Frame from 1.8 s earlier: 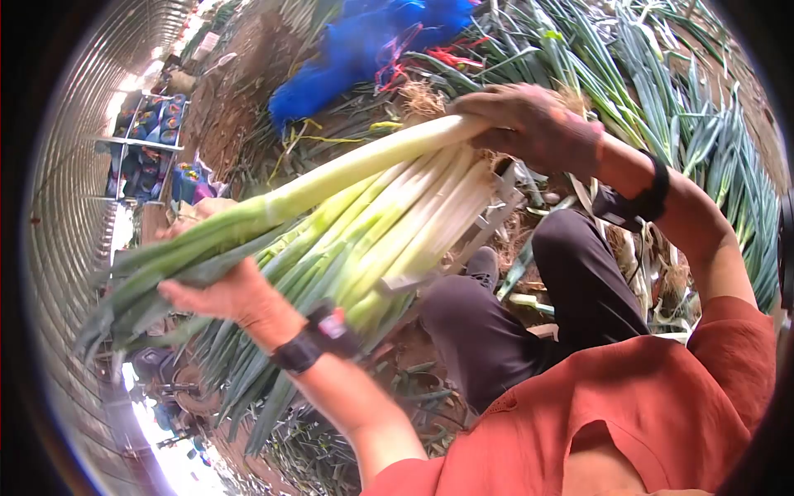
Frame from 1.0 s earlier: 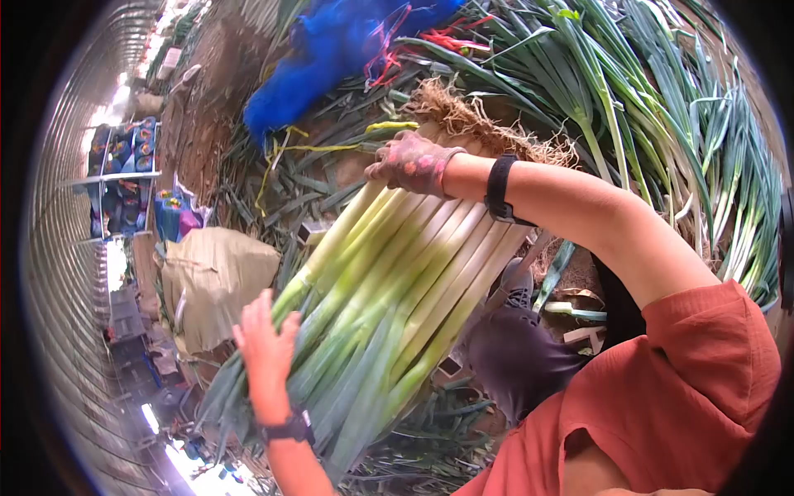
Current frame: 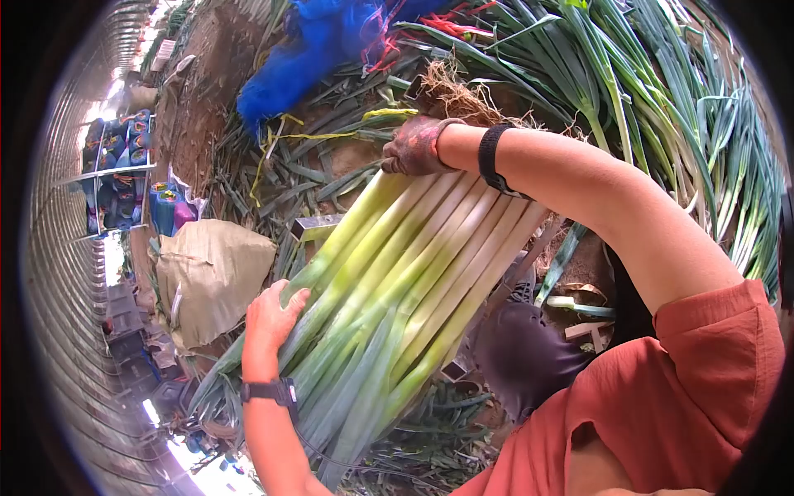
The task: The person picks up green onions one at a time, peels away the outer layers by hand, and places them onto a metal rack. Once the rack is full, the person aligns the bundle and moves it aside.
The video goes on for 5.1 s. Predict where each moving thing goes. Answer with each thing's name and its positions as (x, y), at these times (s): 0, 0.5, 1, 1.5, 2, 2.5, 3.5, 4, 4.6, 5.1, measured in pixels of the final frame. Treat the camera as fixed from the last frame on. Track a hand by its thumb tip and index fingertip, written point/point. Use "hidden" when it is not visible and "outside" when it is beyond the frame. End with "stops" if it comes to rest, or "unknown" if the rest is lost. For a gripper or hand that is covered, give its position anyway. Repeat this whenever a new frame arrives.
long green onion with thick pale stalk: (318, 268) (323, 260) (327, 253) (326, 250) (331, 245) (327, 249) (310, 229) stops
green onion with bent outer leaf: hidden hidden hidden hidden hidden hidden hidden (689, 152) (693, 151) (757, 165)
left hand: (306, 292)/(284, 284) (300, 276)/(296, 278) (239, 347)/(243, 342) (244, 363)/(246, 359) (243, 393)/(243, 389) (210, 420)/(199, 418) (276, 308)/(275, 299) unknown
right hand: (386, 166)/(396, 158) (401, 163)/(394, 162) (405, 160)/(395, 160) (405, 159)/(390, 160) (409, 154)/(397, 152) (395, 163)/(392, 160) (429, 151)/(430, 143) unknown

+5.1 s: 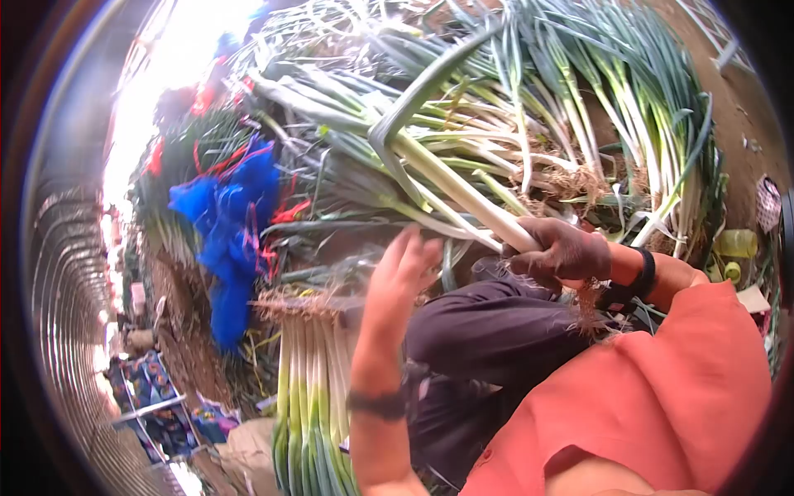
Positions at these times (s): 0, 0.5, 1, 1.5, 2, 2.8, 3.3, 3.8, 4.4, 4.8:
green onion with bent outer leaf: (403, 146) (356, 210) (291, 270) (376, 265) (300, 392) (340, 444) (339, 444) (341, 440) (352, 446) (361, 438)
left hand: (406, 240)/(414, 230) (325, 198)/(337, 187) (209, 299)/(218, 281) (277, 337)/(295, 280) outside (345, 468)/(314, 460) (352, 453)/(335, 451) (358, 450)/(340, 447) (358, 464)/(336, 462) outside
right hand: (517, 264)/(511, 252) (432, 239)/(430, 206) (648, 209)/(649, 201) (530, 288)/(519, 271) (403, 347)/(376, 324) (338, 384)/(333, 385) (346, 366)/(329, 359) (348, 352)/(338, 345) (349, 345)/(338, 338) (349, 345)/(336, 337)

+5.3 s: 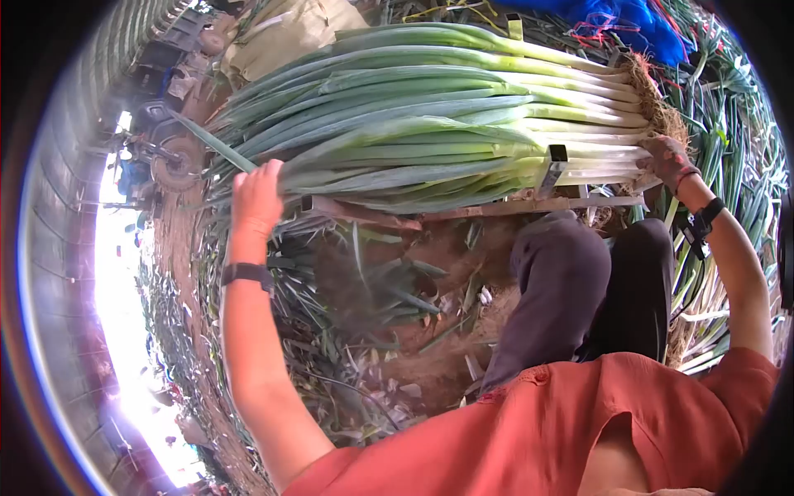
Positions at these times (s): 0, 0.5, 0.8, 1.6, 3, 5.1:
green onion with bent outer leaf: (465, 143) (494, 149) (499, 148) (508, 138) hidden hidden
long green onion with ragged sheath: (715, 194) (715, 194) (715, 194) (715, 194) (715, 194) outside
left hand: (273, 185)/(279, 162) (339, 200)/(298, 176) (311, 226)/(285, 201) (518, 157)/(524, 136) (527, 55)/(525, 33) (537, 152)/(545, 136)
right hand: (643, 164)/(642, 146) (639, 159)/(636, 146) (637, 159)/(637, 152) (644, 166)/(643, 160) (637, 154)/(637, 155) (682, 64)/(683, 34)

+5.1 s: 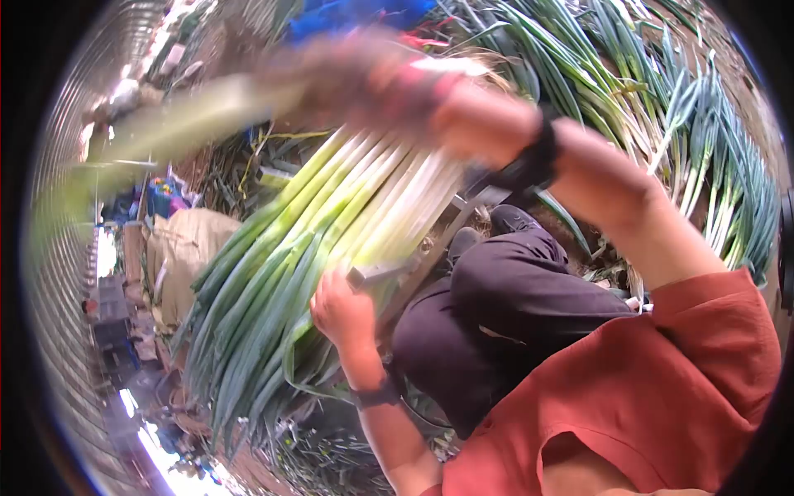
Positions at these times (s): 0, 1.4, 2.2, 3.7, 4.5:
long green onion with ragged sheath: (143, 139) (308, 295) (296, 304) (322, 288) (313, 293)
left hand: (347, 286)/(343, 265) (333, 370)/(314, 368) (255, 405)/(252, 401) (292, 385)/(284, 383) (243, 358)/(240, 350)
right hand: (306, 123)/(273, 97) (360, 242)/(347, 237) (356, 245)/(345, 241) (364, 240)/(362, 231) (362, 239)/(350, 230)

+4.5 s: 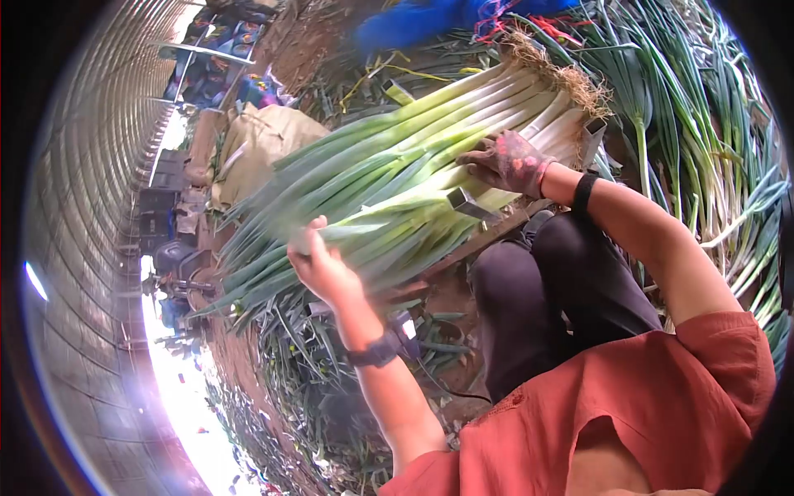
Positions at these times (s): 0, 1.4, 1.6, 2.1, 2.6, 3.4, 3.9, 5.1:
long green onion with ragged sheath: (403, 202) (399, 205) (397, 204) (414, 204) (419, 199) (426, 193) (417, 198) (430, 197)
green onion with broad fanned leaves: (639, 124) (639, 124) (639, 124) (639, 124) (639, 124) (632, 111) (602, 12) (413, 180)
left hand: (318, 229)/(316, 224) (341, 275)/(319, 275) (343, 254)/(325, 242) (398, 196)/(392, 195) (395, 198)/(388, 194) (400, 193)/(397, 191) (394, 198)/(393, 193) (412, 174)/(396, 165)
right hand: (473, 169)/(464, 158) (476, 167)/(467, 160) (477, 171)/(470, 160) (557, 106)/(556, 108) (665, 104)/(664, 105) (632, 154)/(628, 156) (583, 28)/(577, 6) (500, 135)/(499, 135)

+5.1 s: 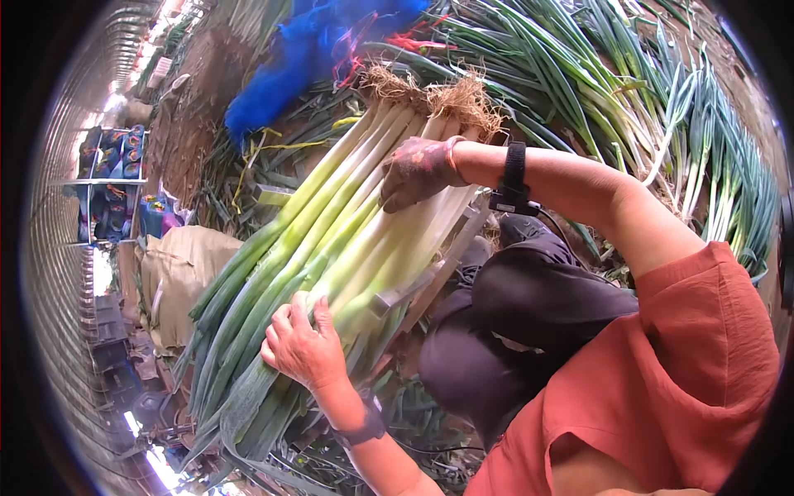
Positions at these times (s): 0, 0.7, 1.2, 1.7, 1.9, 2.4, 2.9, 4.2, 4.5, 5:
green onion with broad fanned leaves: (325, 288) (320, 287) (317, 286) (325, 269) (331, 268) (307, 274) (313, 267) hidden hidden hidden
left hand: (318, 300)/(298, 295) (325, 294)/(299, 288) (313, 306)/(289, 295) (319, 289)/(300, 284) (326, 290)/(309, 288) (227, 455)/(227, 455) (279, 328)/(254, 314) (300, 315)/(294, 327) unknown
right hand: (393, 206)/(392, 203) (408, 165)/(417, 160) (409, 159)/(415, 156) (411, 160)/(417, 156) (410, 160)/(415, 156) (413, 159)/(419, 156) (410, 161)/(415, 156) (615, 172)/(614, 167) unknown

